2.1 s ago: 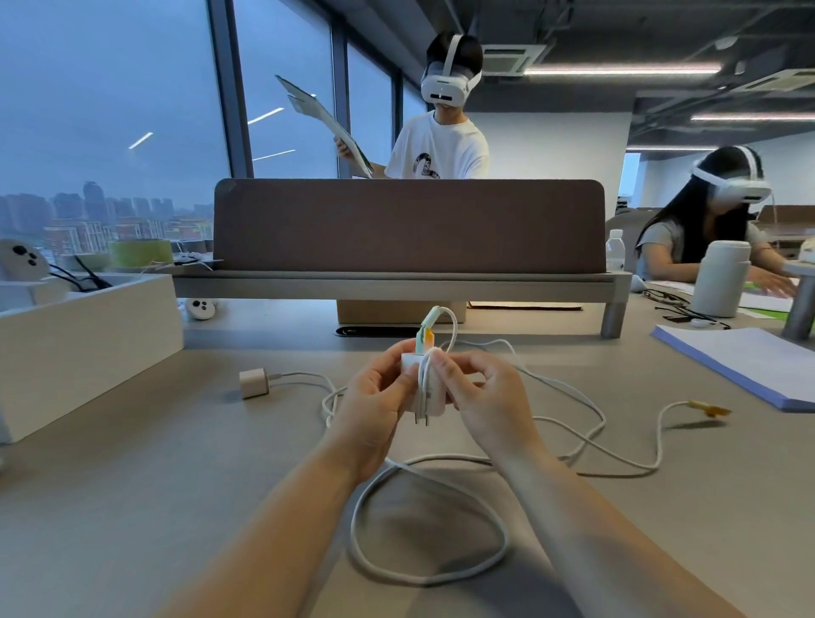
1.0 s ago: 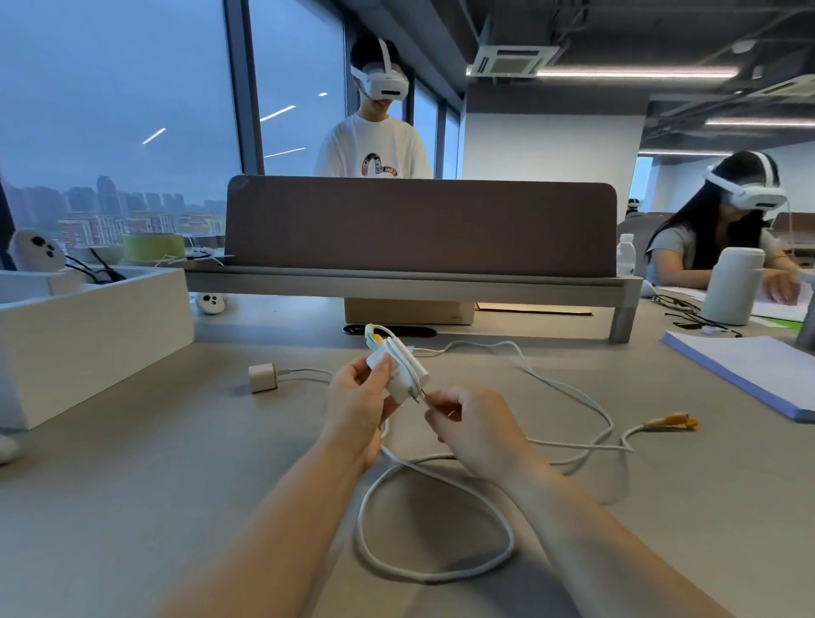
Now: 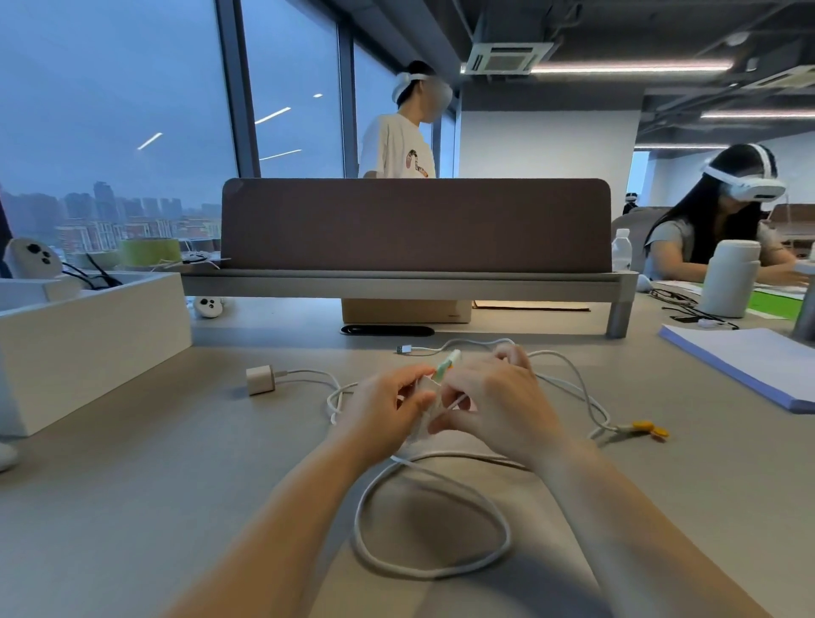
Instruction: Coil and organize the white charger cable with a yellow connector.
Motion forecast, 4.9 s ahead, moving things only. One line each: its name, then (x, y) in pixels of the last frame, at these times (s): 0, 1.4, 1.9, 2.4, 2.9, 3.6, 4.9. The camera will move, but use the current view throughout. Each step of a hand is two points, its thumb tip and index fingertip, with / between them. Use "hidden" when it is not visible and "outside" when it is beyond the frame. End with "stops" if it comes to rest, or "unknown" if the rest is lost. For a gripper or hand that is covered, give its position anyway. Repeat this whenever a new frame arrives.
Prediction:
white charger with yellow-connector cable: (434, 387) (420, 386) (402, 374) (405, 374) (418, 385) (419, 417) (423, 392)
left hand: (430, 390)/(437, 366) (409, 362)/(432, 366) (387, 357)/(406, 355) (393, 357)/(393, 353) (416, 376)/(417, 361) (422, 397)/(442, 384) (411, 378)/(438, 352)
right hand: (422, 421)/(449, 412) (439, 386)/(433, 404) (401, 424)/(401, 421) (405, 407)/(404, 405) (421, 405)/(439, 398) (465, 373)/(457, 367) (478, 377)/(479, 369)

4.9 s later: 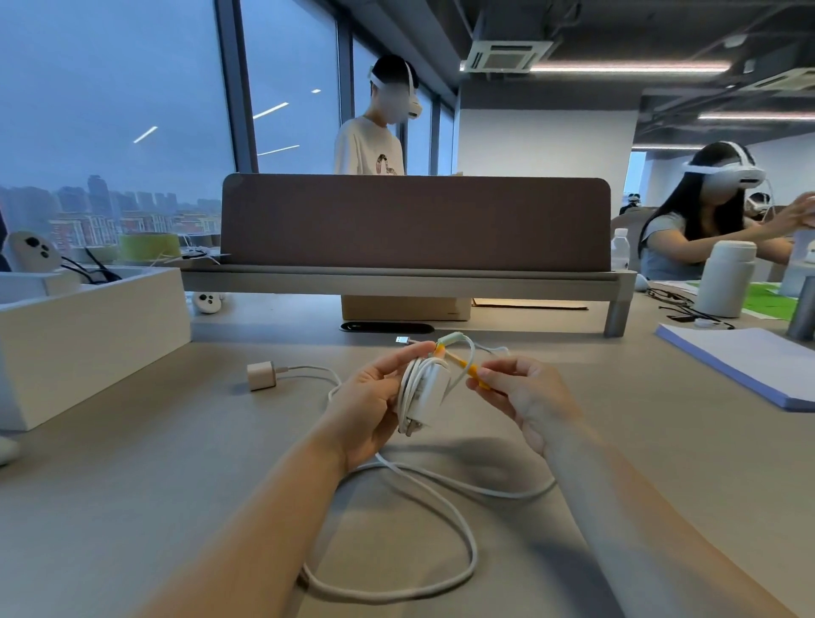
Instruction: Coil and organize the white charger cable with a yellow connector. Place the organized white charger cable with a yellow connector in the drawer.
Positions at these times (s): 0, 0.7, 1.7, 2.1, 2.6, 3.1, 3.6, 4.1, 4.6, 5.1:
white charger with yellow-connector cable: (425, 389) (430, 394) (428, 395) (429, 393) (431, 391) (436, 388) (421, 371) (157, 371) hidden hidden
left hand: (413, 375)/(441, 349) (419, 393)/(445, 359) (415, 378)/(439, 354) (422, 368)/(429, 344) (422, 365)/(426, 346) (426, 371)/(437, 371) (410, 363)/(416, 357) (164, 367)/(170, 354) outside outside
right hand: (480, 374)/(481, 366) (480, 340)/(471, 357) (449, 373)/(478, 342) (453, 368)/(466, 363) (490, 351)/(491, 346) (491, 345)/(496, 337) (431, 371)/(433, 370) (196, 359)/(198, 365) outside outside

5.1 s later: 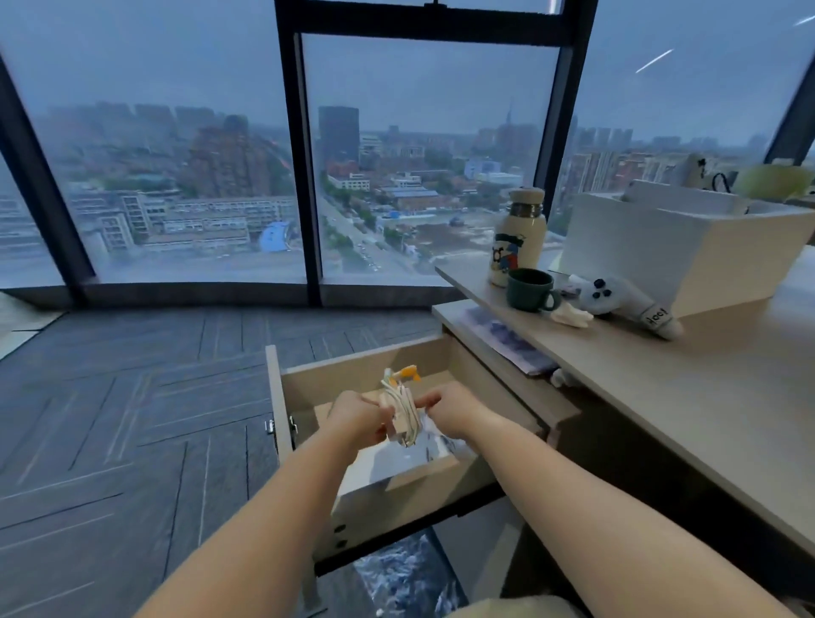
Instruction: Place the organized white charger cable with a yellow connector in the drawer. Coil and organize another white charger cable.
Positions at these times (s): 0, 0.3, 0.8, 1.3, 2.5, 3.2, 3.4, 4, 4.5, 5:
white charger with yellow-connector cable: (401, 410) (405, 443) (413, 447) (415, 446) (412, 446) hidden hidden hidden hidden hidden
left hand: (391, 414)/(391, 418) (392, 452)/(388, 452) (402, 464)/(395, 467) (404, 467)/(396, 465) (445, 358)/(448, 364) outside outside outside outside outside
right hand: (436, 411)/(403, 411) (438, 437)/(420, 438) (445, 448)/(438, 436) (448, 440)/(432, 439) (447, 370)/(441, 374) outside outside outside outside outside

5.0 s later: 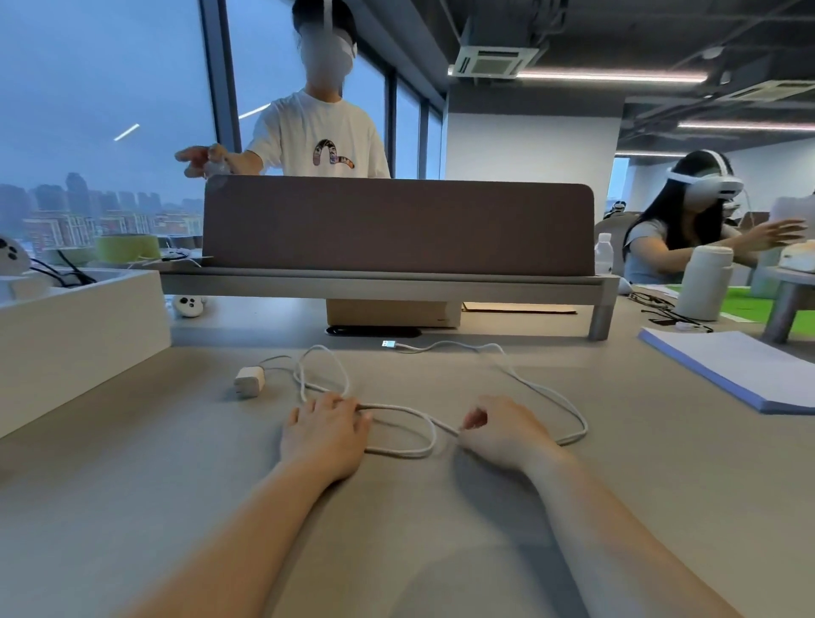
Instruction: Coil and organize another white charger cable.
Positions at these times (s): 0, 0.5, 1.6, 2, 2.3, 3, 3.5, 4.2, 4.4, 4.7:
white charger with plain white cable: (410, 412) (388, 374) (377, 385) (370, 391) (379, 402) (390, 393) (389, 386) (379, 394) (372, 399) (368, 411)
left hand: (367, 408)/(356, 400) (357, 372)/(364, 398) (429, 418)/(435, 432) (418, 414)/(414, 420) (405, 414)/(409, 433) (399, 408)/(401, 417) (414, 394)/(423, 412) (360, 345)/(386, 385) (355, 346)/(382, 381) (334, 338)/(360, 372)
right hand: (465, 432)/(466, 436) (442, 407)/(444, 416) (439, 370)/(435, 370) (446, 358)/(427, 373) (502, 357)/(496, 360) (443, 373)/(435, 387) (465, 357)/(455, 369) (393, 399)/(400, 415) (386, 404)/(389, 411) (380, 415)/(388, 429)

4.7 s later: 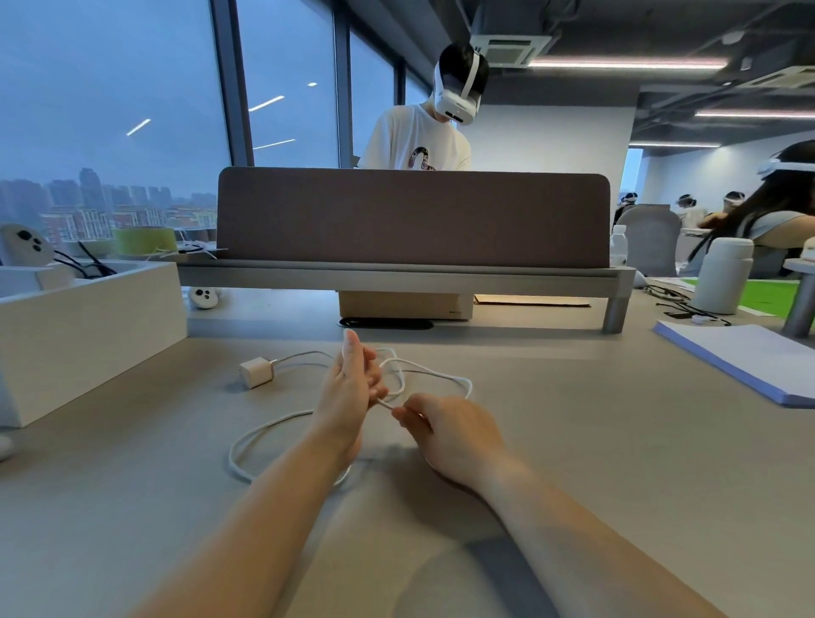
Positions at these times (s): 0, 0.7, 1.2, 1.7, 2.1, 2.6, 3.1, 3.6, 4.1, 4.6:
white charger with plain white cable: (385, 400) (394, 384) (404, 397) (412, 394) (408, 379) (390, 380) (376, 397) (385, 393) (415, 405) (404, 392)
left hand: (351, 328)/(376, 361) (401, 354)/(415, 386) (417, 363)/(428, 406) (444, 384)/(422, 419) (402, 356)/(418, 390) (366, 338)/(406, 360) (336, 328)/(359, 363) (382, 349)/(391, 390) (423, 356)/(423, 420) (392, 348)/(400, 391)
right hand: (397, 405)/(404, 419) (400, 404)/(393, 403) (420, 380)/(433, 386) (421, 368)/(441, 390) (429, 364)/(417, 377) (402, 372)/(406, 432) (378, 408)/(391, 426) (380, 412)/(381, 416) (418, 376)/(435, 396) (433, 365)/(429, 393)

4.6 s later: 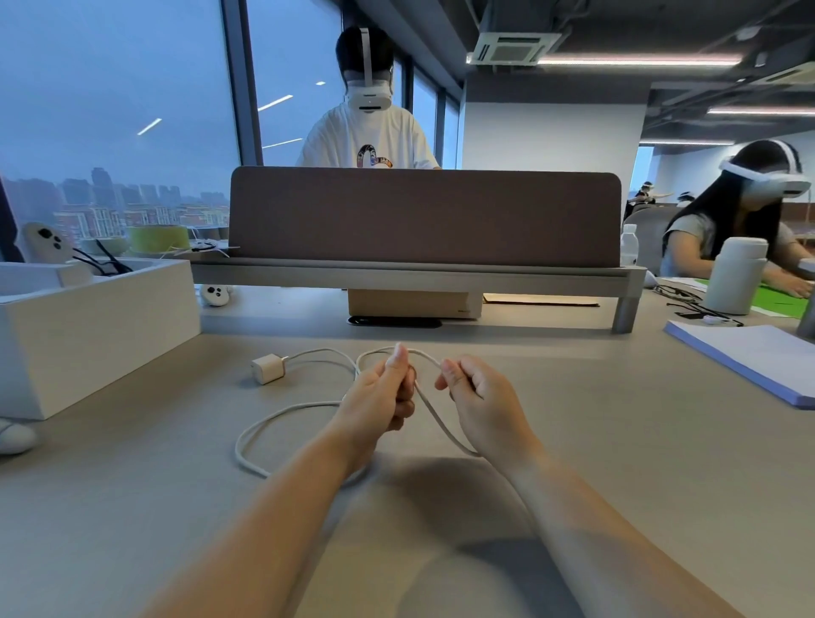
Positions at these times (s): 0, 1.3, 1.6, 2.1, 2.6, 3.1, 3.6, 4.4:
white charger with plain white cable: (415, 389) (377, 409) (403, 390) (419, 396) (413, 386) (393, 377) (388, 380) (402, 398)
left hand: (403, 345)/(411, 388) (357, 326)/(378, 362) (398, 345)/(413, 388) (422, 358)/(432, 405) (436, 367)/(427, 406) (374, 331)/(401, 362) (363, 322)/(389, 355) (415, 353)/(416, 391)
right hand: (445, 363)/(440, 390) (387, 425)/(396, 427) (401, 393)/(416, 397) (422, 386)/(449, 391) (443, 363)/(441, 374) (407, 384)/(402, 397) (404, 387)/(409, 412) (412, 383)/(416, 390)

